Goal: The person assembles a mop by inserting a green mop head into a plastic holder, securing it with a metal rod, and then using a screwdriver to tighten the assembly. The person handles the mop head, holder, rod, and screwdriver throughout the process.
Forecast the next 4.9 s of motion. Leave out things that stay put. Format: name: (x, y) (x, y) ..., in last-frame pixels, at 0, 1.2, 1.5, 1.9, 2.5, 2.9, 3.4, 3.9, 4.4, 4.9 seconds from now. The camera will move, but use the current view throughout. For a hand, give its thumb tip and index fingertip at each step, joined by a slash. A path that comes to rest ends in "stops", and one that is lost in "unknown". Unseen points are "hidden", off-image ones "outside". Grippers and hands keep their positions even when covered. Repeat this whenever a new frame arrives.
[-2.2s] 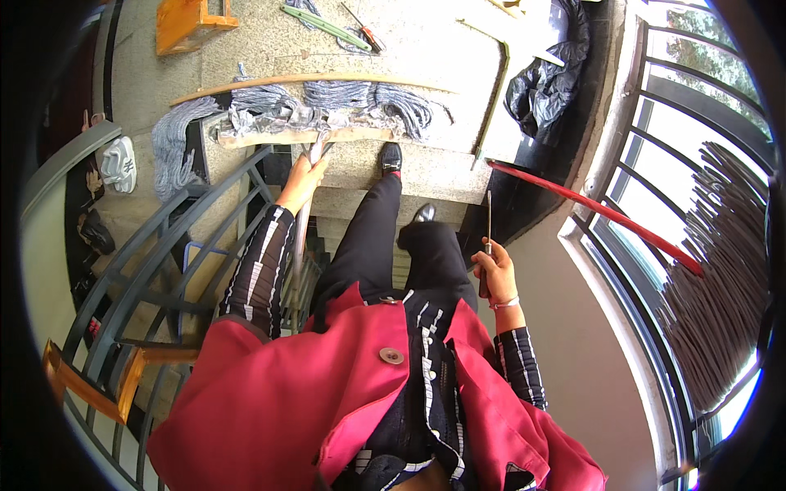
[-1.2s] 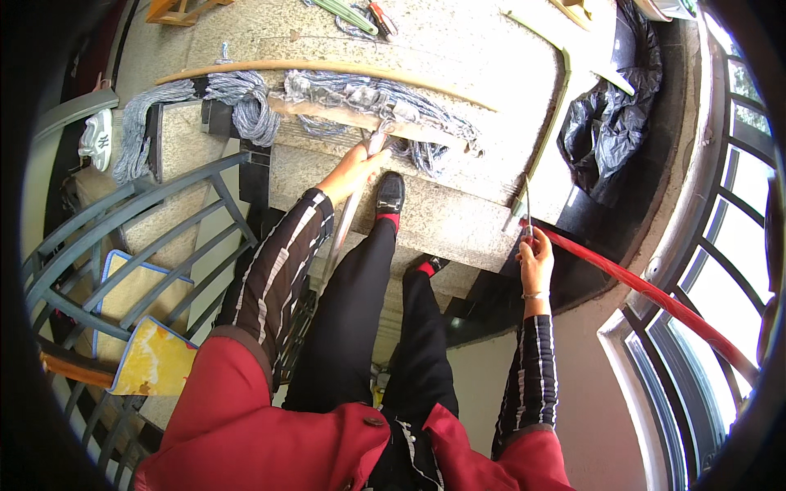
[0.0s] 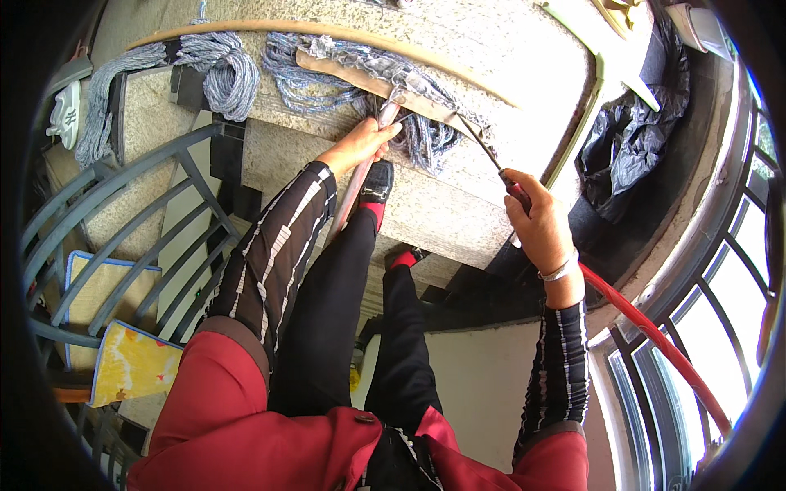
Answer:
wooden T-shaped mop with yarn remnants: (386, 118) (388, 133) (388, 132) (388, 130) (386, 137) (386, 135) (385, 134) (408, 143) (422, 150) (420, 149)
screwdriver with red and black handle: (504, 174) (482, 134) (477, 148) (479, 146) (496, 128) (477, 131) (485, 146) (527, 177) (545, 196) (547, 193)
left hand: (401, 126)/(388, 139) (349, 208)/(354, 231) (352, 208)/(355, 231) (352, 206)/(355, 228) (351, 205)/(355, 226) (351, 206)/(354, 226) (351, 205)/(354, 225) (360, 211)/(358, 230) (373, 205)/(365, 224) (371, 204)/(363, 226)
right hand: (512, 201)/(509, 175) (497, 150)/(491, 138) (485, 167)/(484, 150) (488, 168)/(487, 150) (511, 139)/(502, 126) (491, 143)/(487, 135) (496, 167)/(492, 149) (541, 198)/(534, 174) (556, 216)/(551, 195) (562, 213)/(554, 195)

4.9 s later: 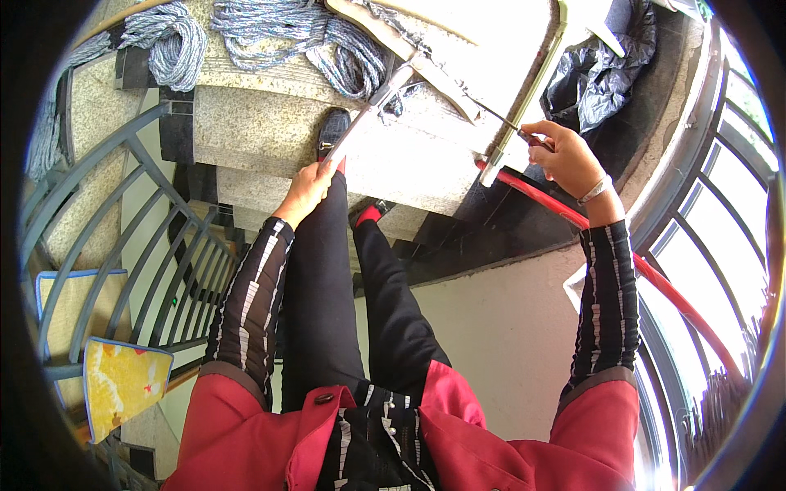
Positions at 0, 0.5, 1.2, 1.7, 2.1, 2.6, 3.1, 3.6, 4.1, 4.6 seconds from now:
screwdriver with red and black handle: (518, 130) (520, 125) (493, 139) (490, 146) (514, 125) (493, 138) (519, 140) (514, 128) (502, 134) (517, 138)
right hand: (535, 149)/(525, 132) (537, 142)/(524, 126) (497, 153)/(496, 137) (489, 162)/(494, 143) (520, 138)/(511, 130) (497, 154)/(496, 143) (528, 155)/(520, 140) (526, 137)/(517, 130) (510, 151)/(506, 144) (529, 153)/(519, 142)

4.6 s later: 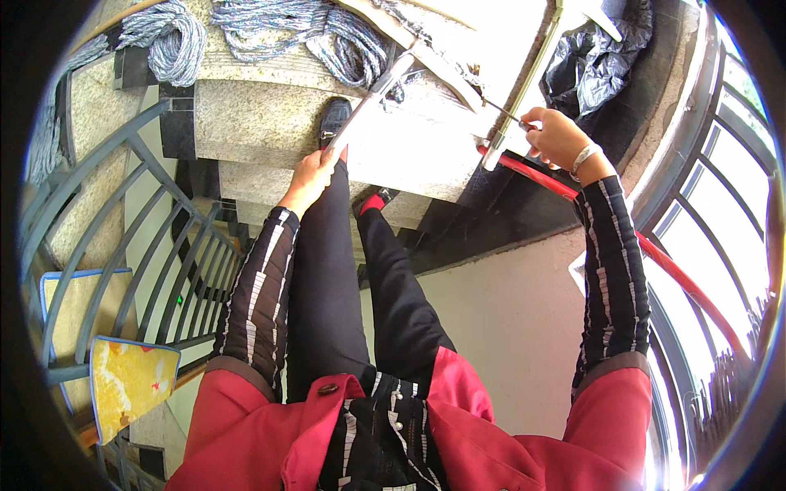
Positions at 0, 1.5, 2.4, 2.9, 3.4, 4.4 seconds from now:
wooden T-shaped mop with yarn remnants: (384, 85) (385, 85) (381, 85) (376, 82) (368, 83) (351, 88)
screwdriver with red and black handle: (518, 122) (522, 124) (489, 137) (517, 118) (516, 131) (521, 130)
left hand: (335, 149)/(329, 169) (337, 145)/(330, 168) (331, 150)/(325, 171) (327, 148)/(324, 169) (322, 154)/(319, 173) (310, 155)/(308, 177)
right hand: (531, 135)/(520, 125) (531, 138)/(522, 128) (490, 153)/(493, 140) (526, 130)/(520, 120) (527, 138)/(520, 130) (531, 144)/(530, 130)

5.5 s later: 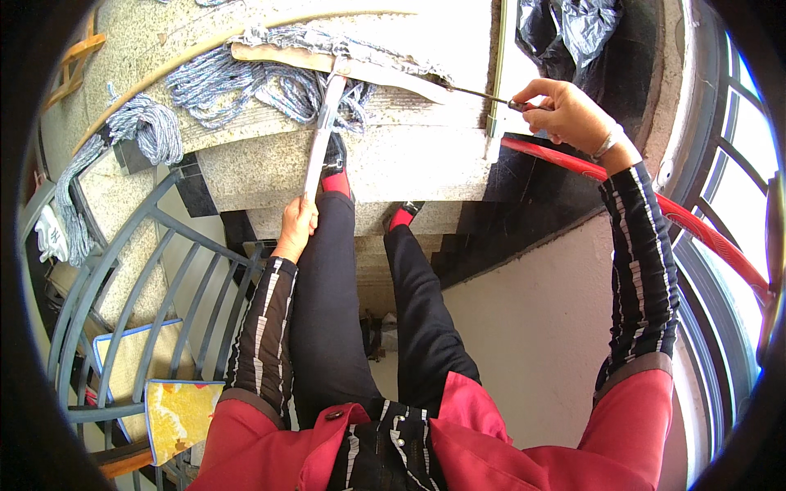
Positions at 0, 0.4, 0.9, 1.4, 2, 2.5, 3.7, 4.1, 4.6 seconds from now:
wooden T-shaped mop with yarn remnants: (327, 117) (329, 116) (323, 112) (303, 121) (317, 116) (327, 115) (344, 116) stops
screwdriver with red and black handle: (510, 104) (497, 117) (498, 121) (522, 106) (511, 121) (500, 133) (485, 124) (486, 115) (488, 107)
left hand: (307, 193)/(313, 213) (307, 192)/(314, 213) (312, 200)/(302, 212) (296, 208)/(287, 219) (313, 202)/(304, 213) (322, 202)/(313, 216) (328, 201)/(321, 214) stops
right hand: (526, 119)/(517, 105) (510, 131)/(503, 114) (513, 138)/(506, 122) (537, 124)/(533, 110) (526, 139)/(515, 125) (515, 153)/(506, 133) (500, 140)/(496, 129) (509, 133)/(498, 116) (502, 121)/(493, 107)

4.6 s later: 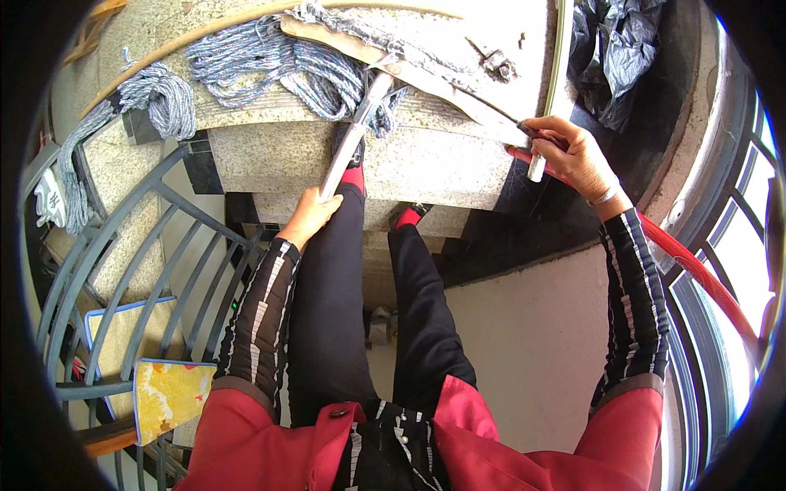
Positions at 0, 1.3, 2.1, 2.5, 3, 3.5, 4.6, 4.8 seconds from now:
screwdriver with red and black handle: (519, 125) (507, 78) (524, 110) (525, 104) (509, 119) (513, 123) (481, 114) (477, 111)
right hand: (532, 142)/(524, 126) (526, 85)/(523, 76) (541, 117)/(535, 109) (543, 111)/(537, 104) (523, 131)/(520, 123) (525, 138)/(521, 125) (500, 133)/(493, 116) (492, 126)/(484, 108)

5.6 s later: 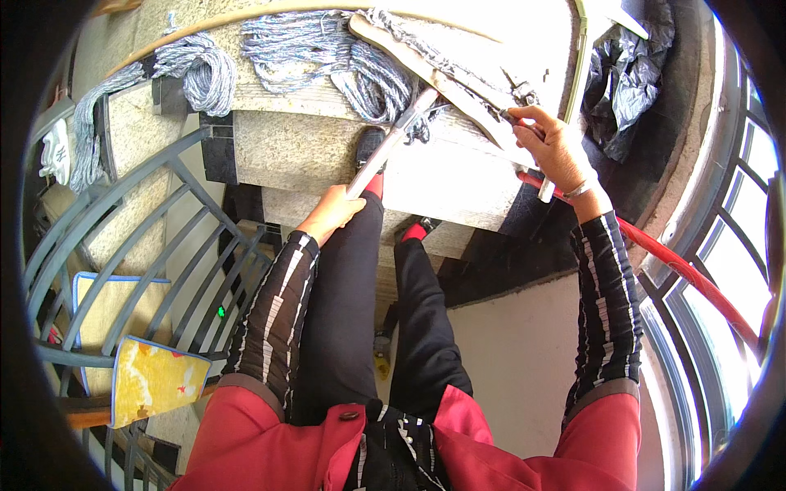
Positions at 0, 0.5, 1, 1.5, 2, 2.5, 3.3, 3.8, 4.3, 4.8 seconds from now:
wooden T-shaped mop with yarn remnants: (407, 120) (408, 122) (413, 128) (415, 123) (413, 121) (413, 122) (415, 128) (416, 126) (451, 133) (466, 144)
screwdriver with red and black handle: (504, 114) (500, 90) (475, 62) (480, 82) (449, 106) (494, 99) (507, 83) (489, 109) (535, 135) (569, 123)
left hand: (366, 201)/(357, 207) (364, 203)/(358, 205) (370, 203)/(358, 204) (367, 203)/(363, 202) (370, 201)/(362, 201) (368, 200)/(363, 200) (368, 203)/(364, 202) (368, 203)/(366, 198) (388, 208)/(377, 204) (388, 221)/(375, 222)
right hand: (516, 130)/(511, 115) (511, 97)/(507, 92) (490, 61)/(491, 63) (484, 84)/(484, 85) (441, 119)/(455, 109) (507, 108)/(502, 102) (518, 85)/(517, 84) (491, 115)/(493, 108) (538, 145)/(536, 136) (575, 132)/(571, 127)

